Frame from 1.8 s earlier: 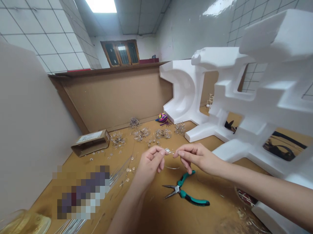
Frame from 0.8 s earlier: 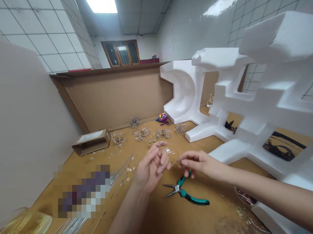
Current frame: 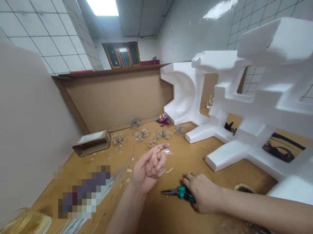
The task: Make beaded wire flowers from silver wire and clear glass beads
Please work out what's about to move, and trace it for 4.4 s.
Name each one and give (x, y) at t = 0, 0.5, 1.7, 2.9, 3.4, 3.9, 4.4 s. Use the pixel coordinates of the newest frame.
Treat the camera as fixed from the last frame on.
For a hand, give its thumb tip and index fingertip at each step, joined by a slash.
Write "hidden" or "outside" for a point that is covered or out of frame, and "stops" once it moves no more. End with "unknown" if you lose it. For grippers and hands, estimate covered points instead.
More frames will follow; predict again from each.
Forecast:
green-handled needle-nose pliers: (183, 192) (190, 151) (181, 148) (187, 162) (187, 179) stops
curved strand of silver wire: (167, 151) (156, 144) (160, 145) (162, 150) (173, 158) (171, 152) (173, 158)
left hand: (154, 150)/(168, 147) (155, 154)/(161, 140) (167, 155)/(162, 138) (158, 145)/(162, 147) (168, 151)/(170, 155) (164, 149)/(166, 153) (170, 151)/(171, 158)
right hand: (195, 202)/(186, 189) (205, 164)/(193, 148) (193, 157)/(187, 145) (189, 174)/(187, 162) (190, 188)/(187, 173) (179, 154)/(174, 155) (178, 158)/(174, 164)

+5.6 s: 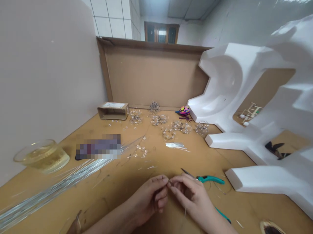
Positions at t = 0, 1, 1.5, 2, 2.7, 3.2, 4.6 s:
green-handled needle-nose pliers: (202, 181) (202, 181) (202, 187) (205, 180) (184, 196) (184, 193) (188, 201)
curved strand of silver wire: (174, 189) (151, 197) (155, 182) (150, 195) (155, 171) (155, 172) (158, 178)
left hand: (168, 180)/(167, 188) (166, 179)/(164, 189) (160, 168)/(158, 178) (156, 168)/(160, 177) (153, 170)/(159, 171) (153, 170)/(158, 173) (157, 172)/(163, 180)
right hand: (173, 188)/(170, 188) (175, 187)/(175, 187) (214, 202)/(209, 176) (212, 192)/(208, 185) (193, 212)/(191, 200) (190, 209)/(189, 203) (189, 217)/(187, 212)

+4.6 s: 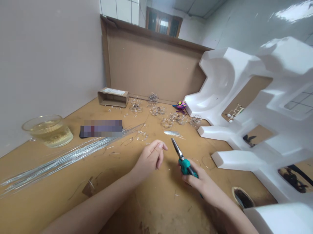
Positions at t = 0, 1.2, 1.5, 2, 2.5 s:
green-handled needle-nose pliers: (185, 166) (182, 159) (187, 158) stops
curved strand of silver wire: (162, 150) (165, 155) (157, 149) (161, 147) (169, 152)
left hand: (162, 145)/(166, 151) (165, 149)/(165, 152) (158, 144)/(159, 145) (159, 143)/(161, 145) (169, 148)/(172, 150)
right hand: (184, 177)/(183, 174) (182, 164)/(184, 154) (166, 169)/(164, 157) (169, 149)/(168, 152) (171, 153)/(166, 158)

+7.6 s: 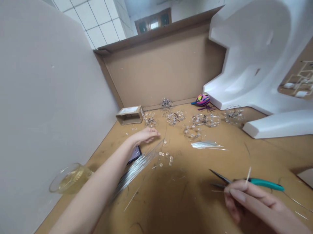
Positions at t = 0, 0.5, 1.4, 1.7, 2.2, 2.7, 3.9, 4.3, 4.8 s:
curved strand of silver wire: (243, 184) (240, 185) (264, 217) (251, 219) (222, 192) (211, 196) (209, 206) (233, 212) (211, 207)
left hand: (162, 135)/(157, 137) (171, 146)/(168, 146) (193, 189)/(198, 195) (192, 192)/(196, 190) (191, 191)/(194, 195) (190, 189)/(191, 191) (204, 204)/(202, 202) (209, 213)/(212, 209) (202, 202)/(203, 210)
right hand: (231, 189)/(226, 198) (232, 187)/(226, 194) (226, 190)/(223, 198) (227, 191)/(225, 202) (228, 193)/(227, 202) (222, 198)/(226, 211) (214, 209)/(219, 231) (217, 221)/(208, 212) (219, 218)/(209, 212)

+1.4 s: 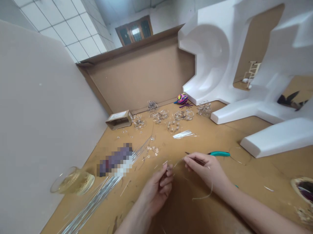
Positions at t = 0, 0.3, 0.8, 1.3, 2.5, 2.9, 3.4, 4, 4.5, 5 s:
curved strand of silver wire: (205, 169) (198, 172) (184, 162) (178, 166) (176, 172) (187, 170) (176, 172) (180, 171) (186, 181) (187, 180)
clear glass bead: (169, 166) (168, 166) (167, 166) (166, 166) hidden hidden hidden (162, 173) stops
left hand: (167, 165)/(171, 168) (166, 166)/(170, 165) (165, 166)/(168, 169) (164, 165)/(166, 167) (172, 171)/(172, 172) (174, 175)/(177, 173) (170, 170)/(172, 175) (164, 170)/(163, 160) (164, 172)/(164, 161) (166, 172)/(165, 162)
right hand: (185, 159)/(185, 165) (185, 159)/(186, 167) (186, 160)/(187, 167) (183, 164)/(187, 173) (176, 171)/(182, 185) (176, 176)/(174, 175) (180, 176)/(176, 176) (179, 172)/(175, 172) (181, 171)/(174, 175) (184, 174)/(171, 174)

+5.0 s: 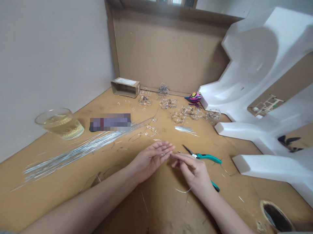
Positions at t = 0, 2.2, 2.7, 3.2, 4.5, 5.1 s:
curved strand of silver wire: (183, 168) (180, 157) (184, 161) (187, 157) (204, 172) (198, 168)
clear glass bead: (163, 154) hidden hidden (154, 150) (176, 148) (176, 151)
right hand: (181, 161)/(169, 157) (180, 154)/(175, 155) (183, 152)/(178, 153) (191, 148)/(181, 149) (192, 146)/(183, 148) (190, 147)/(182, 151)

